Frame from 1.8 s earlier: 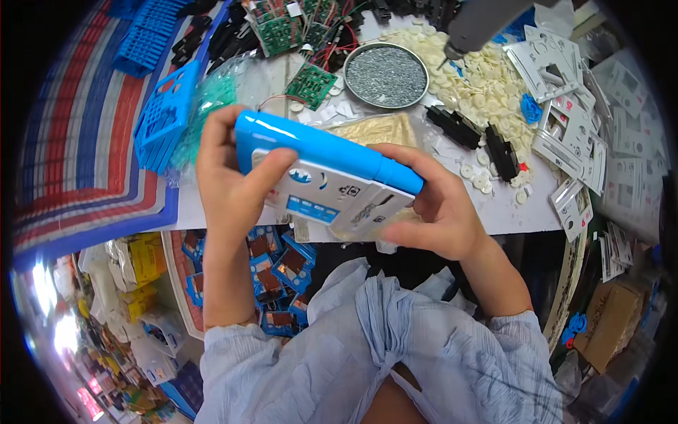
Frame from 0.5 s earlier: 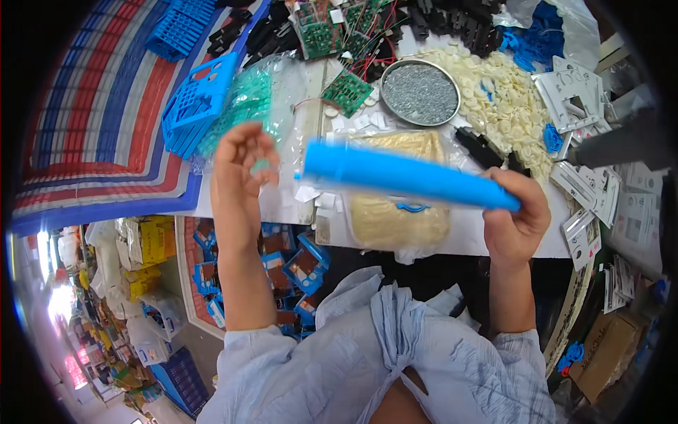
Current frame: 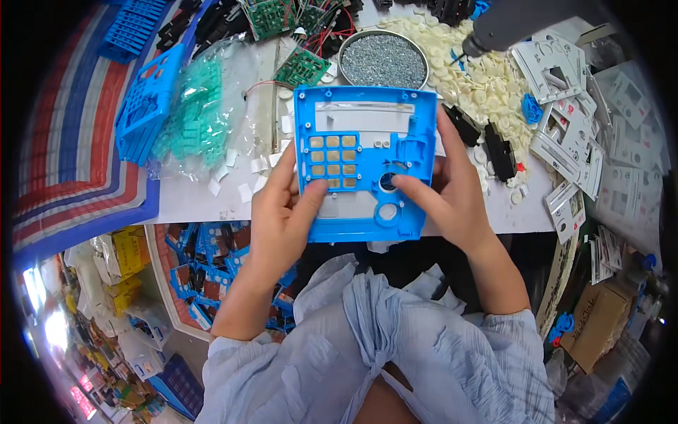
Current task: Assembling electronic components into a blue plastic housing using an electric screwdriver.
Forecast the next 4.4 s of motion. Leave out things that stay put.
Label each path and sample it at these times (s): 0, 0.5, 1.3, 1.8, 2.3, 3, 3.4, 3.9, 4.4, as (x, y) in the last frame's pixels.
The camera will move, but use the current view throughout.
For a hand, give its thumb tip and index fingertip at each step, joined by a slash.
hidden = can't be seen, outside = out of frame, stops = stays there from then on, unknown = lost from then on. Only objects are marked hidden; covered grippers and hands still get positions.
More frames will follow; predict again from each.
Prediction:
small white plastic disc: hidden hidden hidden hidden (382, 233) (388, 178) (389, 180) (385, 180) (382, 176)
gray electric screwdriver: (519, 21) (519, 21) (519, 21) (519, 21) (519, 21) (519, 21) (519, 21) (535, 51) (548, 82)
left hand: (319, 179)/(298, 134) (331, 184)/(305, 135) (332, 204)/(338, 165) (355, 251)/(356, 241) (371, 249)/(369, 239) (358, 212)/(379, 183) (360, 213)/(381, 187) (353, 213)/(383, 183) (379, 99)/(381, 86)
right hand: (401, 183)/(426, 105) (389, 173)/(398, 125) (488, 170)/(491, 164) (448, 218)/(442, 202) (393, 233)/(399, 226) (397, 180)/(410, 178) (437, 151)/(448, 148) (538, 110)/(538, 100) (555, 31)/outside

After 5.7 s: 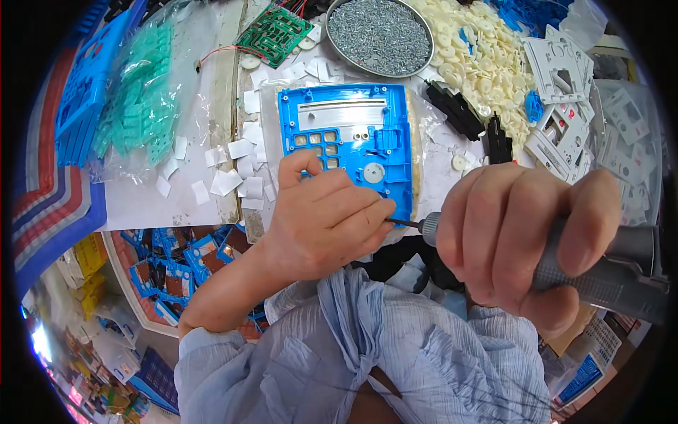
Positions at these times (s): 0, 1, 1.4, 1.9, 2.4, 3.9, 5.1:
gray electric screwdriver: (561, 260) (527, 199) (554, 227) (537, 201) (507, 209) (618, 120) (618, 120)
teal rubber keypad: hidden hidden hidden hidden hidden (340, 182) (317, 164)
left hand: (376, 225)/(385, 209) (372, 210)/(363, 180) (378, 199)/(374, 188) (370, 211)/(367, 174) (370, 208)/(365, 181) (297, 193)/(307, 176) (264, 204)/(277, 191)
right hand: (551, 340)/(580, 254) (434, 196)/(452, 140) (519, 261)/(522, 177) (460, 200)/(468, 141) (384, 200)/(414, 176) (328, 184)/(317, 137) (319, 162)/(321, 143)

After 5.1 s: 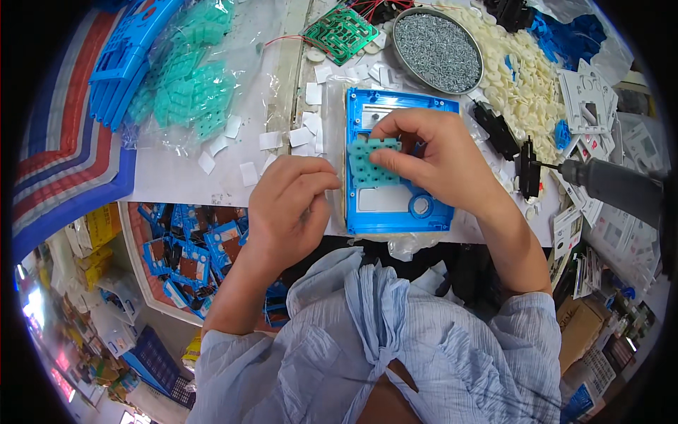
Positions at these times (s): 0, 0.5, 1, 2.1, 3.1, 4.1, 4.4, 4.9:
green and brown circuit board with wires: (341, 33) (341, 33) (341, 33) (341, 33) outside (272, 122) (301, 139) (290, 141)
left hand: (315, 193)/(334, 182) (337, 197)/(357, 182) (327, 195)/(348, 184) (384, 155)/(408, 133) outside (276, 141)/(288, 101) (297, 148)/(330, 140) (284, 171)/(331, 120)
right hand: (377, 161)/(380, 143) (389, 160)/(387, 123) (384, 246)/(384, 162) (504, 197)/(516, 177) (479, 172)/(484, 129) (430, 94)/(408, 95) (423, 97)/(412, 79) (391, 130)/(386, 115)

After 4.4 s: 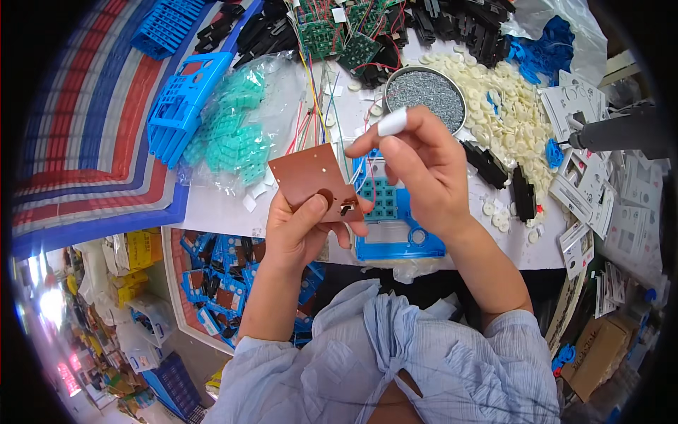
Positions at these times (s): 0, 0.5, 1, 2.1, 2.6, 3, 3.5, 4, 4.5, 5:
green and brown circuit board with wires: (315, 184) (308, 187) (305, 197) (276, 207) (303, 231) (396, 294) (395, 260) (386, 201) (382, 199) (382, 195)
left hand: (312, 191)/(337, 185) (302, 204)/(333, 171) (298, 216)/(333, 184) (266, 223)/(285, 211) (317, 248)/(327, 237) (386, 314)/(395, 293) (392, 296)/(396, 260) (382, 312)/(378, 243) (380, 281)/(371, 220) (379, 278)/(372, 217)
right hand: (385, 150)/(379, 138) (377, 175)/(376, 164) (370, 179)/(360, 146) (343, 241)/(339, 261) (448, 274)/(433, 289) (464, 309)/(471, 274) (414, 251)/(406, 235) (396, 188)/(380, 169) (399, 184)/(395, 152) (388, 262)/(386, 204)

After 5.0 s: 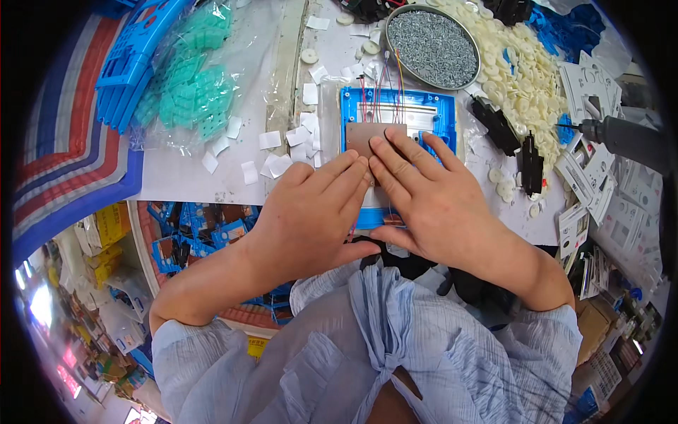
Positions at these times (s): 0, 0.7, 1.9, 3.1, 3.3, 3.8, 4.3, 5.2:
round metal dish of screws: (432, 48) (432, 48) (421, 53) (430, 41) (427, 44) (471, 13) (453, 23) (410, 46)
left hand: (369, 249)/(361, 176) (454, 58)/(451, 49) (381, 40)/(360, 42) (380, 27)/(359, 38) (376, 31)/(355, 42) outside (374, 65)/(376, 62) (350, 60)/(352, 53)
right hand: (380, 230)/(380, 161) (375, 243)/(375, 184) (446, 22)/(450, 21) (451, 6)/(458, 3) (447, 11)/(454, 8) (500, 0)/(499, 1) (487, 6)/(489, 5) (429, 10)/(434, 9)

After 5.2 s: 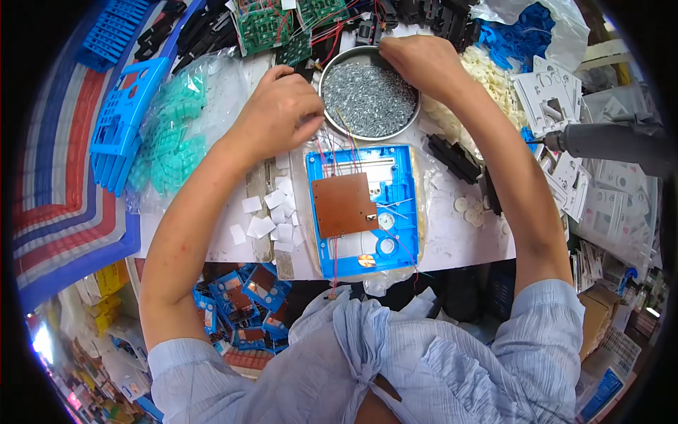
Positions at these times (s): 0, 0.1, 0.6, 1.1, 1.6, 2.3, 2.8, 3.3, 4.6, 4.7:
gray electric screwdriver: (612, 142) (612, 142) (612, 142) (574, 105) (533, 245) (524, 228) (518, 183) (501, 160) (510, 170) (510, 170)
left hand: (316, 119)/(317, 112) (316, 119)/(317, 112) (365, 92)/(360, 84) (373, 81)/(361, 76) (368, 220)/(363, 215) (367, 222)/(362, 216) (333, 232)/(325, 218) (341, 235)/(335, 234) (332, 226)/(337, 212) (330, 227)/(336, 212)
right hand: (384, 55)/(389, 52) (383, 54)/(388, 51) (590, 163)/(593, 117) (550, 101)/(542, 55) (471, 310)/(486, 215) (431, 292)/(443, 190) (420, 208)/(420, 150) (386, 186)/(391, 144) (471, 186)/(439, 142) (469, 193)/(437, 151)

